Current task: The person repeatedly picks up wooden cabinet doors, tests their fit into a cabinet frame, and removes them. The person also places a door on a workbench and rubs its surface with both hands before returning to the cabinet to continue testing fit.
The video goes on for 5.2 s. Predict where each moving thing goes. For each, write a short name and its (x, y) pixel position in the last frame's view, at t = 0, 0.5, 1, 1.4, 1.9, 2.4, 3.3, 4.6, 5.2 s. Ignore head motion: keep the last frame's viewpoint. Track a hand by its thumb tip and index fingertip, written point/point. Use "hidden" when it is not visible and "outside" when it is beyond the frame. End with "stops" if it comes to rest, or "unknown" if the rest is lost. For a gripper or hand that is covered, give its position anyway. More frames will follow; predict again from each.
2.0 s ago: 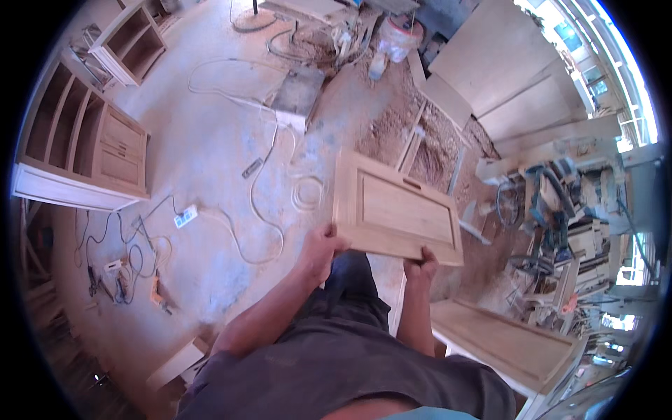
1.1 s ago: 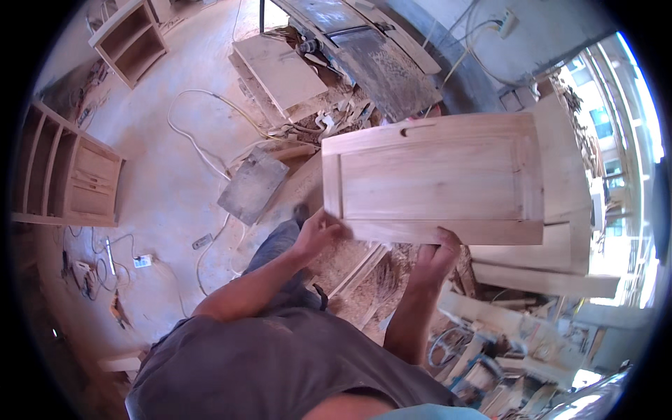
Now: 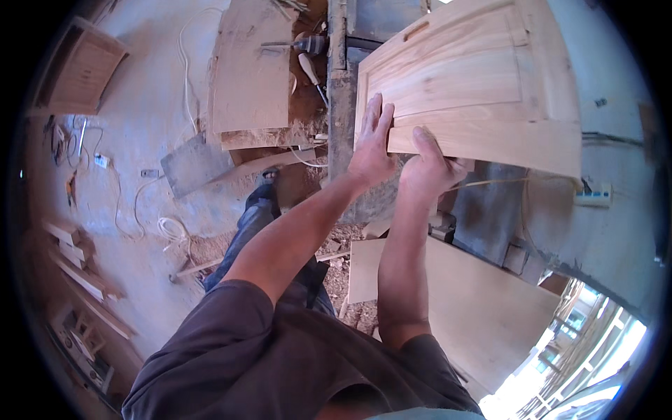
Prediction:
light wooden panel cabinet door: (462, 82) (462, 90) (461, 74) (459, 67) (461, 62) (460, 55) (455, 33) outside outside
left hand: (394, 150)/(390, 106) (408, 150)/(396, 108) (409, 132)/(397, 88) (410, 129)/(398, 83) (411, 125)/(399, 79) (412, 119)/(399, 71) (410, 96)/(399, 49) (404, 33)/(399, 1) (110, 125)/(130, 61)
right hand: (420, 132)/(452, 120) (402, 135)/(450, 127) (407, 107)/(440, 99) (408, 101)/(438, 93) (409, 96)/(445, 90) (410, 88)/(443, 82) (413, 66)/(431, 64) (414, 6)/(427, 3) (365, 9)/outside

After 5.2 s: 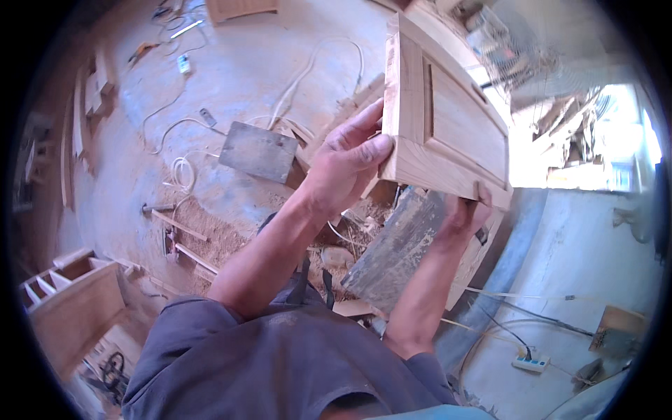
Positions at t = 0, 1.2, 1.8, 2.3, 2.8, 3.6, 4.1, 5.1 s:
light wooden panel cabinet door: (454, 121) (103, 201) (75, 205) (62, 190) (41, 217) (61, 259) (74, 269) (87, 280)
left hand: (390, 137)/(398, 99) (63, 230)/(72, 207) (60, 232)/(65, 229) (53, 202)/(55, 204) (38, 228)/(36, 231) (65, 265)/(64, 271) (80, 271)/(80, 279) (90, 279)/(97, 288)
right hand: (481, 180)/(479, 163) (138, 187)/(145, 179) (87, 191)/(93, 184) (75, 173)/(82, 177) (42, 202)/(43, 196) (58, 249)/(58, 255) (71, 266)/(71, 269) (85, 274)/(87, 274)

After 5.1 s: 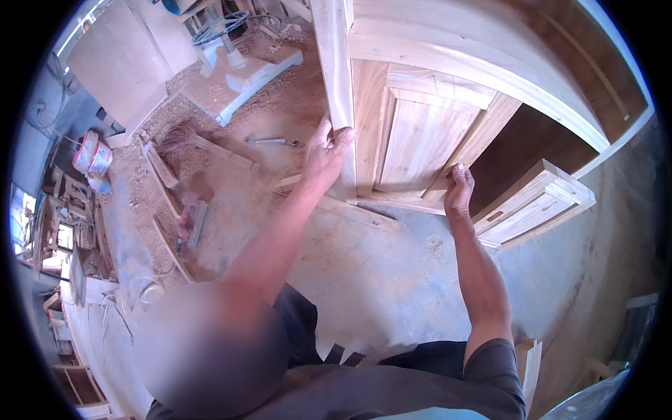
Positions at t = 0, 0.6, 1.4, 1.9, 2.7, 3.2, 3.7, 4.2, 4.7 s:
light wooden panel cabinet door: (422, 139) (406, 137) (409, 129) (412, 136) (416, 135) (424, 136) (431, 137) (441, 152) (441, 152)
light wooden panel cabinet door: (533, 208) (533, 208) (533, 208) (533, 208) (533, 208) (533, 208) (533, 208) (533, 213) (524, 244)
left hand: (355, 129)/(339, 109) (345, 125)/(334, 110) (365, 134)/(301, 105) (381, 128)/(324, 93) (375, 120)/(313, 82) (376, 120)/(310, 84) (380, 121)/(310, 89) (416, 198)/(387, 158) (459, 274)/(454, 237)
right hand: (457, 164)/(450, 167) (449, 161)/(442, 162) (436, 156)/(435, 162) (449, 161)/(443, 165) (451, 162)/(443, 162) (490, 219)/(493, 211) (519, 217)/(522, 212) (549, 170)/(551, 165) (588, 200)/(580, 206)

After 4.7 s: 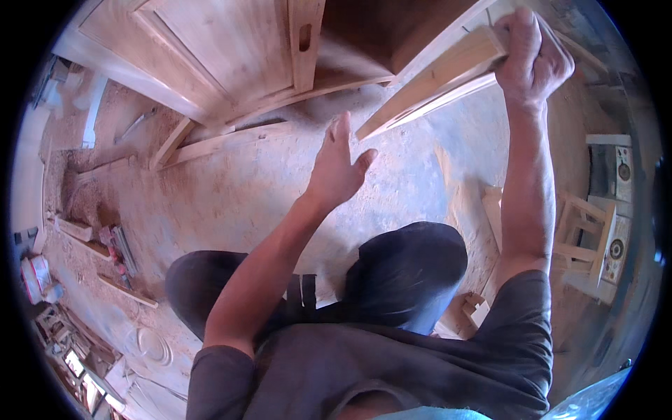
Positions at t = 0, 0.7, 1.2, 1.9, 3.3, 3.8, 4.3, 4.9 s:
light wooden panel cabinet door: (226, 44) (226, 44) (226, 44) (219, 21) (214, 29) (215, 35) (217, 11) (217, 11)
light wooden panel cabinet door: (436, 89) (383, 36) (385, 19) outside outside outside outside (409, 5)
left hand: (370, 152)/(343, 113) (327, 91)/(318, 94) (327, 79)/(321, 84) (311, 63)/(298, 43) (317, 54)/(297, 34) (318, 60)/(284, 38) (325, 8)/outside (325, 3)/outside
right hand: (521, 14)/(506, 25) outside outside outside outside outside outside outside

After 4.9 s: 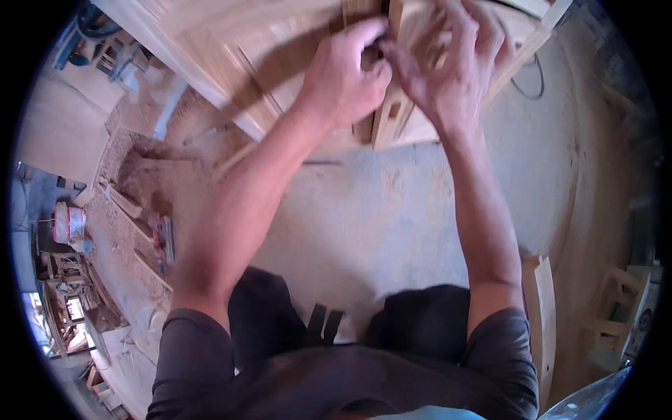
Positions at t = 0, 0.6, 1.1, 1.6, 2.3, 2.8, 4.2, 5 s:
light wooden panel cabinet door: (284, 58) (284, 58) (284, 58) (284, 58) (303, 93) (289, 74) stops
light wooden panel cabinet door: (441, 68) (429, 85) (428, 94) (444, 79) (443, 83) (450, 74) (459, 88) (452, 73)
left hand: (378, 62)/(387, 32) (402, 89)/(385, 86) (401, 87)/(376, 88) (362, 106)/(359, 94) (371, 125)/(352, 91) (361, 137)/(375, 116) (397, 120)/(371, 118) (374, 104)/(366, 94)
right hand: (396, 42)/(434, 4) (486, 81)/(493, 67) (496, 74)/(507, 68) (490, 73)/(505, 61) (492, 69)/(507, 65) (496, 74)/(504, 70) (507, 84)/(519, 65) (492, 77)/(502, 74)

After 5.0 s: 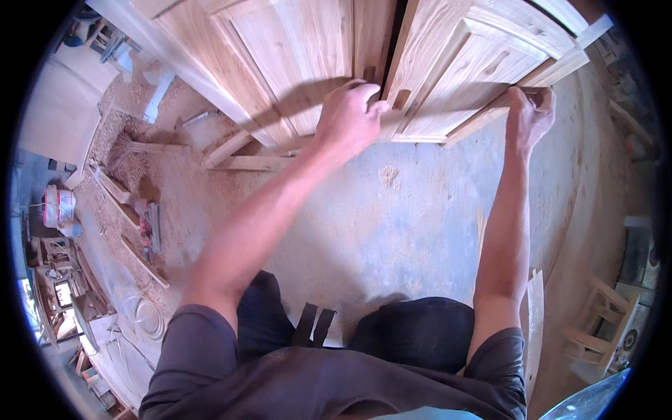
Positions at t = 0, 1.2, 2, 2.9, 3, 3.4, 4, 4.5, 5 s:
light wooden panel cabinet door: (294, 58) (294, 58) (294, 58) (329, 74) (329, 65) (326, 52) (319, 58) (320, 57) (308, 55)
light wooden panel cabinet door: (472, 76) (460, 67) (503, 162) (491, 144) stops
left hand: (385, 99)/(376, 88) (320, 87)/(300, 58) (211, 67)/(199, 57) (252, 92)/(228, 64) (249, 92)/(228, 71) (252, 83)/(225, 69) (255, 63)/(176, 61) (253, 60)/(170, 59) (246, 61)/(169, 58)
right hand: (515, 87)/(525, 84) (503, 94)/(523, 85) (539, 174)/(549, 158) outside outside outside/(394, 1) outside/(388, 4) (386, 1)/(387, 4) (502, 120)/(498, 114)

